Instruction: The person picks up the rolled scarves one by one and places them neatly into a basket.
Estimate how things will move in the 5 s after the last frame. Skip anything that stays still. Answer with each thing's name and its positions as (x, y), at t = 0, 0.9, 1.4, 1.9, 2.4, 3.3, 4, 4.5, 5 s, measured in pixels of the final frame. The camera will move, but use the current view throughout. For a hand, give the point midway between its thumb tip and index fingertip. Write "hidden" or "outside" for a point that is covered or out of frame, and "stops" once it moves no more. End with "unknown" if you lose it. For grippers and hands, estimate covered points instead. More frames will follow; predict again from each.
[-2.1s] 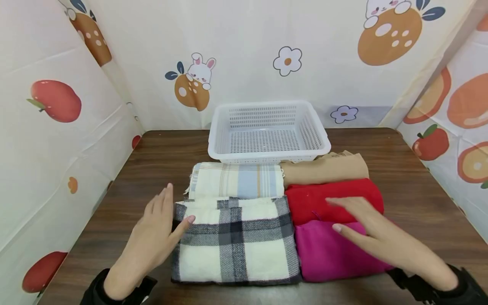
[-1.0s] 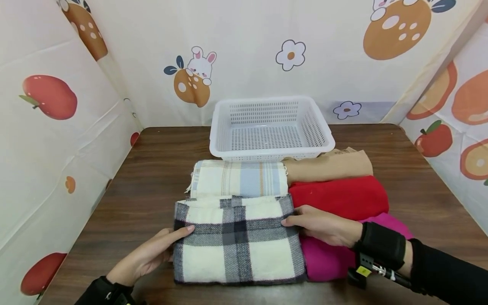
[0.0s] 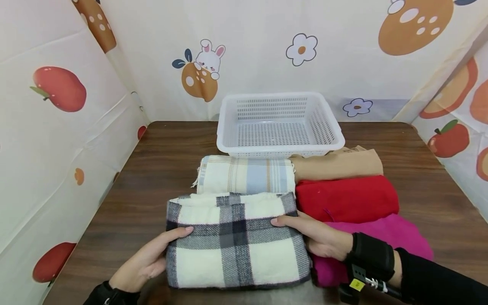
black and white plaid scarf: (237, 241) (273, 181) (284, 124) (280, 104) (282, 103) (278, 102) (278, 108) (279, 112) (279, 116)
left hand: (194, 230) (212, 172) (230, 113) (229, 93) (228, 86) (227, 91) (229, 98) (233, 103) (233, 108)
right hand: (271, 221) (327, 160) (344, 108) (331, 89) (327, 91) (324, 90) (323, 96) (323, 99) (322, 107)

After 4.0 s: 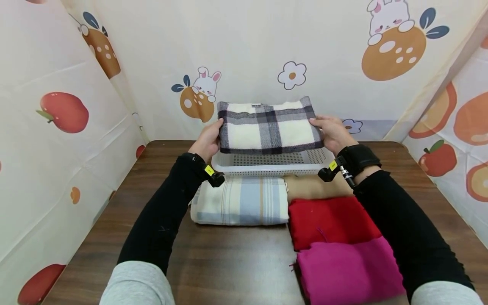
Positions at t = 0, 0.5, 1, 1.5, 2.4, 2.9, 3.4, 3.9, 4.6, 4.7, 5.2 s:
black and white plaid scarf: (269, 127) (270, 131) (270, 135) (270, 139) (269, 144) (270, 146) stops
left hand: (224, 118) (227, 123) (228, 127) (228, 132) (231, 135) (229, 136) (232, 138) (218, 133) (171, 174) (174, 180) (194, 189)
right hand: (312, 116) (312, 119) (312, 126) (310, 130) (309, 138) (307, 140) (307, 144) (312, 138) (301, 183) (297, 187) (282, 196)

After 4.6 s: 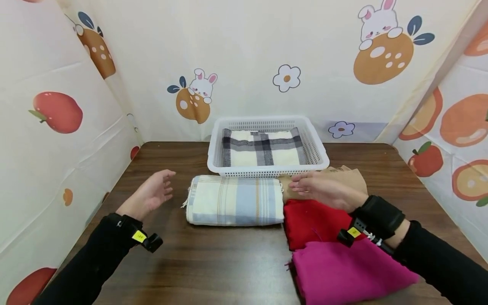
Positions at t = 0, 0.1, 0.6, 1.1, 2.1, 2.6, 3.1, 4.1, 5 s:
cream and light blue striped scarf: (235, 201) (235, 201) (235, 201) (235, 200) (233, 203) (227, 210) (230, 211) (250, 201) (261, 170)
left hand: (166, 175) (170, 181) (190, 189) (202, 193) (200, 195) (190, 201) (191, 202) (205, 189) (216, 155)
right hand: (295, 184) (291, 187) (277, 196) (271, 187) (276, 185) (265, 196) (266, 195) (285, 189) (299, 156)

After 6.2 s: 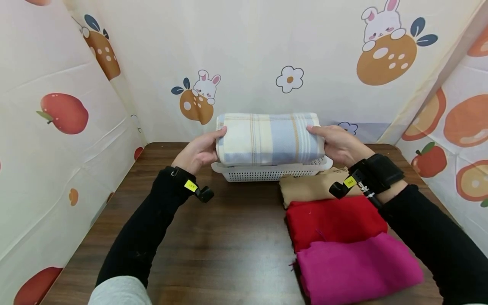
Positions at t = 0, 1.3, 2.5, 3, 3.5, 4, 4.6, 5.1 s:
cream and light blue striped scarf: (269, 139) (272, 115) (271, 130) (269, 134) stops
left hand: (227, 127) (229, 107) (232, 123) (233, 127) (232, 130) (225, 127) (233, 156) (251, 217)
right hand: (305, 128) (306, 107) (301, 123) (301, 128) (301, 129) (315, 126) (341, 129) (373, 156)

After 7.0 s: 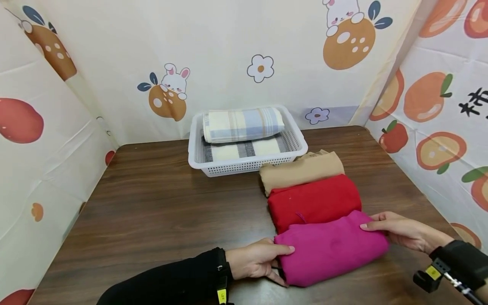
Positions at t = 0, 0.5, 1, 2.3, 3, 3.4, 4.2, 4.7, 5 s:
magenta scarf: (331, 249) (323, 250) (308, 234) (260, 169) (251, 147) (250, 141) (246, 138) (245, 141) (245, 142)
left hand: (296, 251) (285, 251) (267, 234) (219, 163) (213, 142) (212, 134) (210, 132) (211, 139) (212, 143)

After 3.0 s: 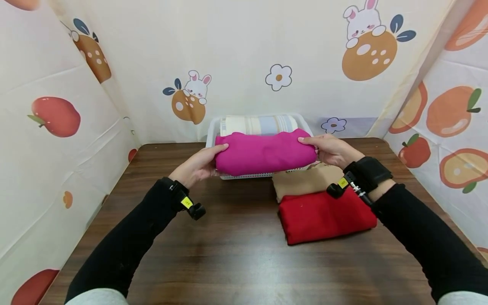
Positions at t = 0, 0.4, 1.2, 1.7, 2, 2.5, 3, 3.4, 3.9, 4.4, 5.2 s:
magenta scarf: (265, 152) (265, 146) (261, 143) (260, 146) stops
left hand: (229, 145) (229, 137) (227, 136) (227, 142) (228, 146) (227, 150) (226, 150) (220, 145) (236, 178) (263, 208) (284, 218)
right hand: (300, 142) (297, 135) (292, 134) (290, 140) (289, 142) (288, 144) (289, 146) (302, 143) (343, 157) (366, 181) (356, 202)

